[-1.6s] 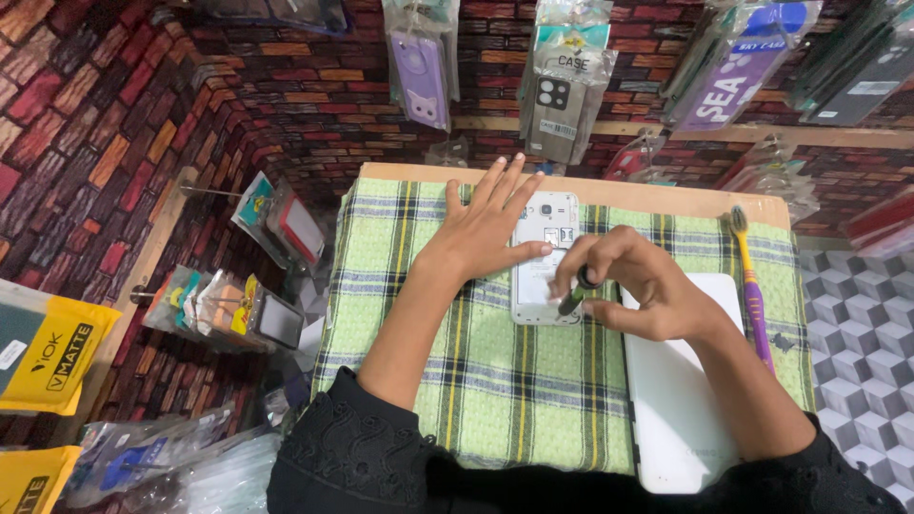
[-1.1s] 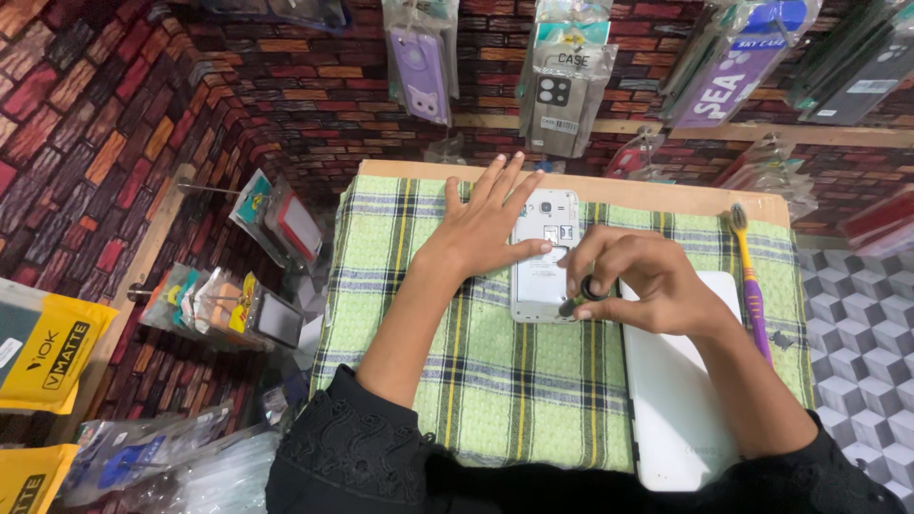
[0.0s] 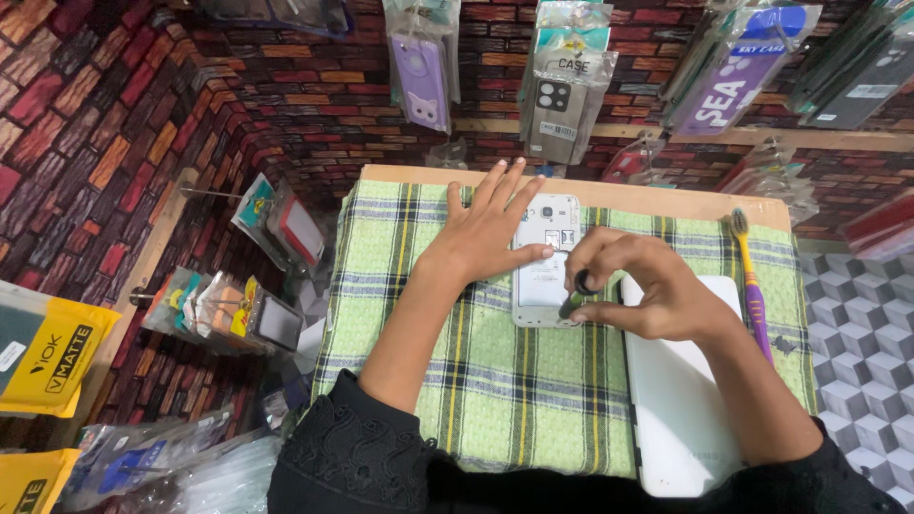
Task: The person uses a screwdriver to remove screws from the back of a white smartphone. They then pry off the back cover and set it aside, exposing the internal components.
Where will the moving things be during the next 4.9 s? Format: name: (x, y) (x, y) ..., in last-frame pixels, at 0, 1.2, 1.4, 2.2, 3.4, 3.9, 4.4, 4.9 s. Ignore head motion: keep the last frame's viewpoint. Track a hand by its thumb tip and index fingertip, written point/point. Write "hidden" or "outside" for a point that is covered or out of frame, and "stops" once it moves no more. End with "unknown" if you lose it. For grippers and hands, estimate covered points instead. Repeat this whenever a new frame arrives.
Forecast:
green and black screwdriver: (577, 294) (581, 285) (586, 280) (579, 287) (596, 256) (622, 219) (635, 201) (600, 224)
left hand: (551, 256)/(538, 177) (552, 269)/(555, 181) (550, 270)/(555, 189) (538, 277)/(558, 200) (536, 298)/(553, 275) (532, 271)/(526, 267) (487, 285)/(486, 264) (536, 275)/(525, 181)
right hand: (575, 318)/(591, 283) (579, 308)/(599, 272) (581, 306)/(604, 272) (577, 313)/(595, 279) (597, 271)/(637, 228) (624, 231)/(691, 187) (604, 204)/(613, 163) (559, 262)/(599, 220)

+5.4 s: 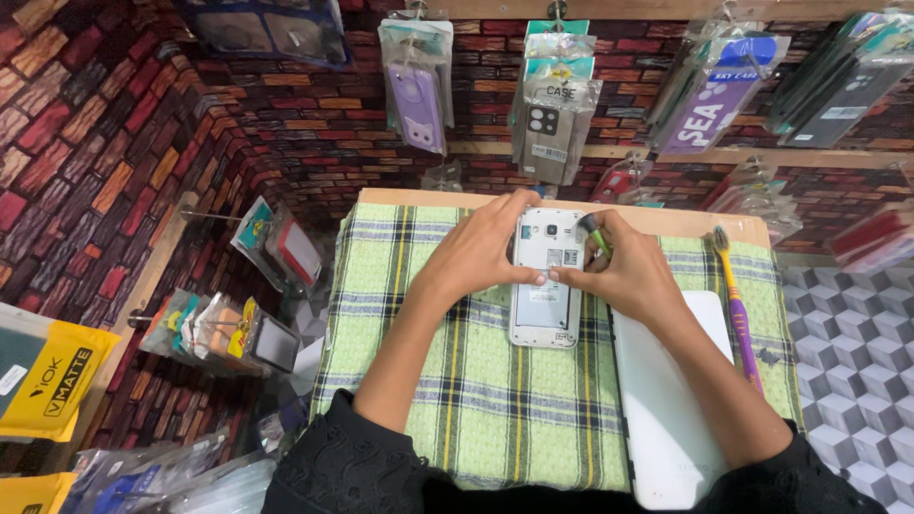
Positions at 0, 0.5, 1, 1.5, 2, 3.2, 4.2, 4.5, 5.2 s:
green and black screwdriver: (597, 238) (589, 244) (587, 245) (592, 241) (584, 244) (628, 201) (579, 249) (578, 248) (572, 253)
left hand: (540, 287)/(535, 202) (542, 281)/(535, 201) (541, 282)/(515, 221) (537, 286)/(515, 243) (539, 289)/(519, 238) (528, 251)/(519, 239) (532, 262)/(531, 228) stops
right hand: (555, 278)/(588, 229) (554, 279)/(588, 234) (554, 278)/(590, 232) (556, 267)/(594, 217) (553, 270)/(588, 220) (619, 207)/(629, 159) (565, 258)/(614, 231) (564, 257)/(615, 230) (557, 268)/(608, 239)

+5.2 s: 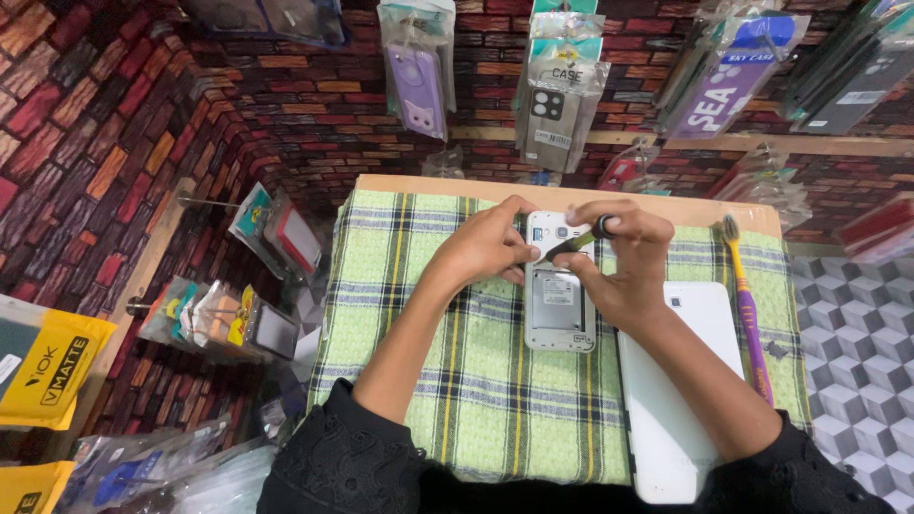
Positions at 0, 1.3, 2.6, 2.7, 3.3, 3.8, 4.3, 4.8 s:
right hand: (560, 258)/(614, 228) (552, 249)/(596, 209) (569, 250)/(611, 215) (566, 242)/(615, 210) (565, 246)/(605, 201) (582, 251)/(611, 209) (569, 239)/(610, 197) (561, 249)/(601, 204)

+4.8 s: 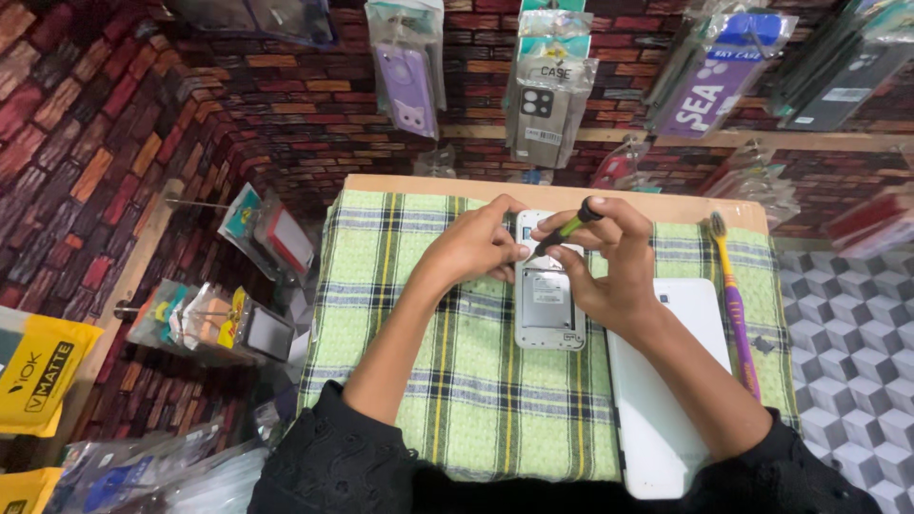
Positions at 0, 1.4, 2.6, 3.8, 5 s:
green and black screwdriver: (561, 231) (567, 230) (570, 226) (632, 197) (603, 225)
white phone back frame: (550, 278) (552, 277) (555, 277) (552, 251) (551, 261)
smartphone body: (548, 290) (550, 289) (551, 289) (549, 268) (548, 279)
left hand: (529, 251)/(525, 218) (529, 249)/(526, 218) (532, 249)/(528, 218) (527, 264)/(526, 181) (529, 259)/(511, 229)
right hand: (552, 247)/(591, 202) (573, 239)/(601, 196) (555, 247)/(591, 200) (569, 244)/(633, 158) (561, 267)/(595, 208)

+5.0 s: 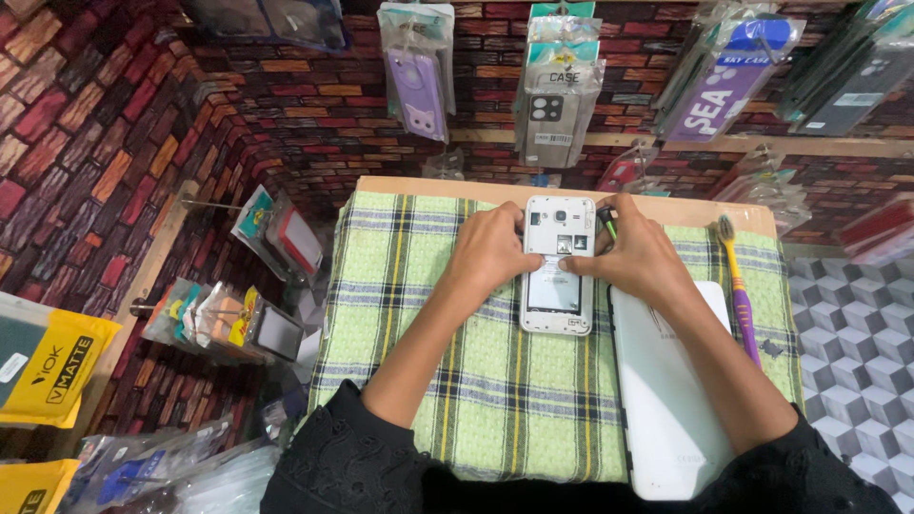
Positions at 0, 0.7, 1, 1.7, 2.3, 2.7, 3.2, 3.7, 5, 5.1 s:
green and black screwdriver: (611, 228) (624, 229) (629, 224) (628, 223) (581, 235) (615, 211) (595, 216) (594, 224) (578, 289) (576, 289)
white phone back frame: (558, 264) (563, 251) (565, 244) (491, 143) (515, 261) (452, 165) (408, 204) (390, 190) (438, 230) (437, 233)
smartphone body: (556, 281) (555, 261) stops
teal phone motherboard: hidden hidden hidden (553, 226) (553, 226) (553, 226) (553, 226) (557, 228) (460, 203) (451, 201)
left hand: (537, 262)/(519, 232) (539, 233)/(537, 238) (537, 228)/(536, 234) (470, 178)/(462, 172) (481, 294)/(481, 271) (438, 155)/(424, 154) (391, 167)/(397, 179) (390, 163)/(379, 157) (421, 185)/(437, 151) (437, 217)/(447, 182)
right hand: (568, 270)/(603, 211) (570, 253)/(604, 195) (571, 238)/(605, 183) (585, 217)/(606, 180) (576, 242)/(558, 218) (595, 209)/(592, 193) (566, 261)/(580, 199) (562, 255)/(572, 207) (578, 360)/(552, 286) (575, 349)/(549, 282)

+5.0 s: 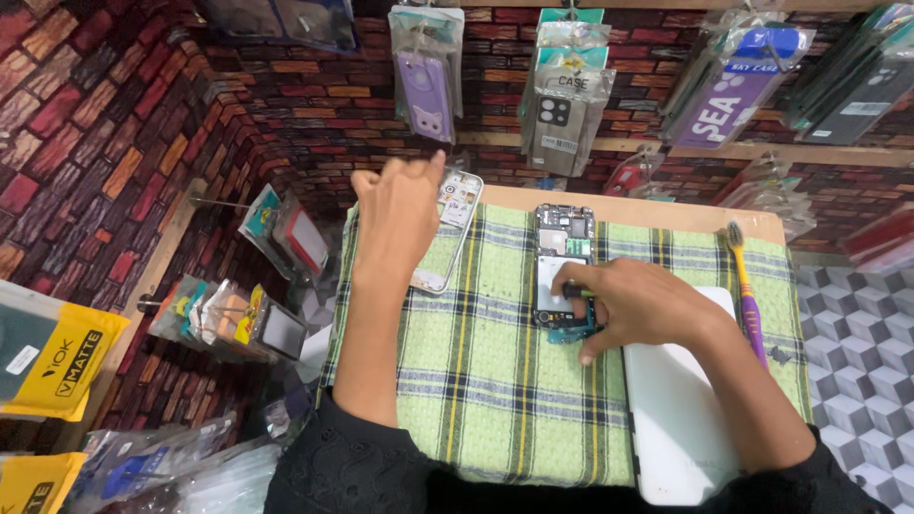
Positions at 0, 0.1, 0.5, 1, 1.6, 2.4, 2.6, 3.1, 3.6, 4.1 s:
green and black screwdriver: (583, 293) (581, 293) (582, 292) (606, 254) hidden hidden hidden hidden (736, 237) (720, 254)
white phone back frame: (447, 231) (447, 234) (447, 234) (447, 234) (447, 234) (447, 234) (447, 234) (447, 234) (447, 234) (407, 234)
small teal circuit board: (568, 334) (568, 334) (565, 326) (515, 185) (428, 155) (424, 162) (427, 164) (444, 183) hidden hidden
left hand: (428, 186)/(444, 153) (443, 219)/(453, 184) (483, 242)/(466, 183) (519, 242)/(553, 202) (452, 189)/(456, 175) (442, 203)/(442, 189) (447, 203)/(447, 189) (445, 201)/(437, 171) (448, 213)/(448, 201) (485, 212)/(478, 204)
right hand: (581, 364)/(557, 289) (579, 352)/(554, 285) (577, 348)/(551, 292) (570, 263)/(583, 242) (755, 309)/(765, 308) (770, 370)/(755, 363) (794, 368)/(770, 353) outside/(875, 366) (775, 212)/(740, 238) (717, 235)/(763, 213)

